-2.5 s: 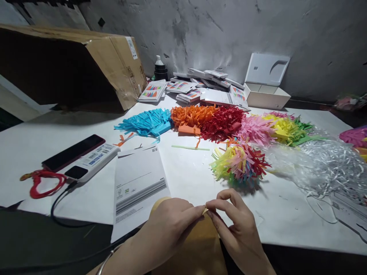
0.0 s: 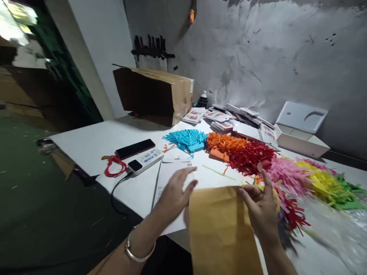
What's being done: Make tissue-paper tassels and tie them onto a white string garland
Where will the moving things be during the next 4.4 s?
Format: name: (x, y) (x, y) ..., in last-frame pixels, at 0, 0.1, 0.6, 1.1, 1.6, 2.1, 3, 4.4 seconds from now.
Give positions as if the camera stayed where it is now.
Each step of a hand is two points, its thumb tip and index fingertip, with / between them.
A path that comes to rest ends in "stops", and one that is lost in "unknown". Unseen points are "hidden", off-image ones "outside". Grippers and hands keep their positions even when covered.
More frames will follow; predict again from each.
tan glossy sticker sheet: (221, 237) (225, 226) (221, 189) stops
flat white box with tassel picture: (172, 191) (172, 191) (172, 201) (195, 256) outside outside outside outside
left hand: (195, 180)/(197, 172) (176, 171)/(175, 164) (166, 174)/(159, 163) (186, 220)/(186, 200) (228, 238)/(219, 235) (233, 242)/(224, 241) outside (236, 242)/(240, 211)
right hand: (242, 187)/(261, 171) (238, 176)/(253, 161) (191, 199)/(192, 173) (225, 228)/(243, 200) outside outside outside (252, 274)/outside

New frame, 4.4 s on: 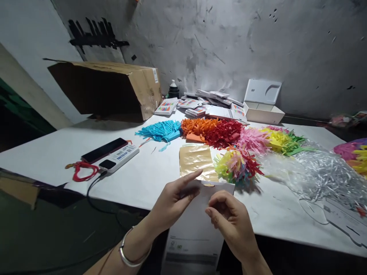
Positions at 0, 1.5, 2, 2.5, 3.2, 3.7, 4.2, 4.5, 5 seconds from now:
flat white box with tassel picture: (195, 233) (199, 232) (224, 181) (195, 172) (187, 168) (184, 168) (185, 169) (183, 170) (180, 171)
multicolored tassel bundle: (237, 164) (237, 164) (237, 164) (237, 164) (239, 167) (227, 192) (236, 194) (229, 197) (219, 199)
right hand: (209, 206)/(210, 209) (222, 194)/(236, 178) (258, 238)/(252, 226) (207, 195)/(212, 179) (231, 170)/(235, 159) (229, 198)/(221, 194) (230, 194)/(221, 186) (221, 200)/(215, 196) (210, 199)/(207, 194)

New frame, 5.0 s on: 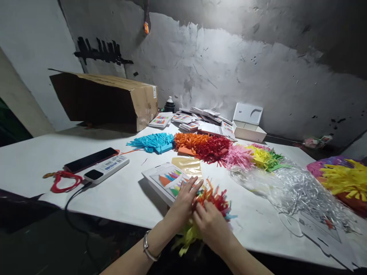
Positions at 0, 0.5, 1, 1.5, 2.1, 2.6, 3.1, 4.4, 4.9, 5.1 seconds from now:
flat white box with tassel picture: (171, 184) (173, 184) (175, 183) (174, 180) (175, 178) (173, 177) (172, 180) (207, 241) (214, 251) (213, 254)
left hand: (190, 199)/(203, 181) (187, 201)/(200, 182) (188, 201)/(198, 185) (188, 198)/(198, 185) (187, 193)/(194, 184) (187, 193)/(195, 187) (185, 190)/(188, 184) (172, 226)/(183, 216) (178, 242)/(191, 225) (175, 252)/(189, 230)
right hand: (198, 213)/(195, 207) (198, 223)/(196, 217) (199, 222)/(198, 218) (203, 225)/(201, 221) (197, 223)/(198, 214) (197, 213)/(192, 201) (196, 204)/(191, 196) unknown

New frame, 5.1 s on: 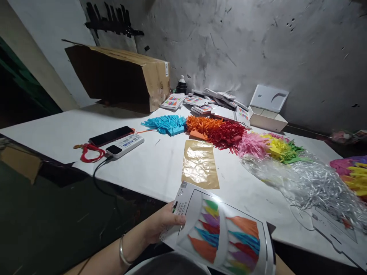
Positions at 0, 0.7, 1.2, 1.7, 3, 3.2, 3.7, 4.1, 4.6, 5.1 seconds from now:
flat white box with tassel picture: (222, 232) (238, 202) (198, 215) (198, 226) (206, 230) stops
left hand: (187, 225)/(200, 208) (190, 228)/(198, 205) (190, 235)/(192, 223) (188, 219)/(183, 194) (199, 204)/(203, 206) (203, 214)/(203, 212) (207, 212)/(211, 205) (208, 213)/(213, 203) (208, 213)/(210, 203) (207, 209)/(208, 205)

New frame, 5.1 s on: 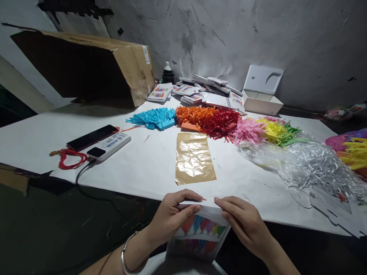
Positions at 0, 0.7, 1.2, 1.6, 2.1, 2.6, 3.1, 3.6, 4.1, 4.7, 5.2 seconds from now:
flat white box with tassel picture: (198, 232) (207, 238) (206, 238) (212, 237) (201, 234) (250, 186) (259, 163) (164, 193) (138, 172) (163, 160) (163, 160)
left hand: (200, 206)/(202, 201) (212, 225)/(206, 180) (208, 220)/(210, 206) (211, 217)/(217, 221) (198, 212)/(205, 211) (159, 198)/(156, 168) (164, 167)/(162, 157) (163, 160)/(163, 147) (136, 131)/(140, 139) (184, 130)/(185, 118) (194, 123)/(196, 121)
right hand: (226, 215)/(213, 199) (217, 220)/(198, 211) (232, 223)/(216, 212) (227, 238)/(216, 214) (227, 225)/(221, 212) (257, 193)/(256, 181) (255, 179)/(258, 174) (196, 166)/(194, 154) (205, 135)/(209, 133) (208, 138)/(211, 125) (215, 133)/(217, 125)

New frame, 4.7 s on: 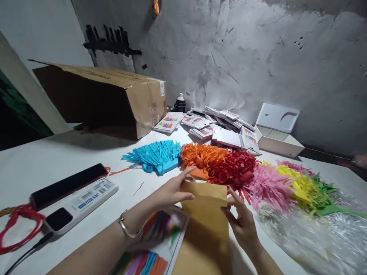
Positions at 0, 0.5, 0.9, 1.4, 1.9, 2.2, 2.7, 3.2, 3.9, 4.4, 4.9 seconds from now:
tan glossy sticker sheet: (204, 231) (209, 236) (216, 247) (215, 267) (217, 274) (219, 273) (220, 274) (221, 272) (221, 271) (225, 270) (229, 268)
left hand: (192, 195)/(195, 170) (208, 191)/(210, 179) (204, 200)/(206, 183) (217, 214)/(216, 193) (216, 208)/(214, 195) (213, 208)/(211, 195) (215, 207)/(210, 192) (213, 207)/(208, 194) (214, 208)/(207, 192) stops
right hand: (225, 210)/(230, 189) (237, 209)/(238, 191) (245, 215)/(244, 200) (233, 217)/(228, 208) (220, 215)/(216, 214) (218, 216)/(214, 213) (218, 215)/(214, 211) (220, 217)/(214, 213) (219, 214)/(214, 212) (218, 214)/(214, 216) (218, 214)/(213, 212)

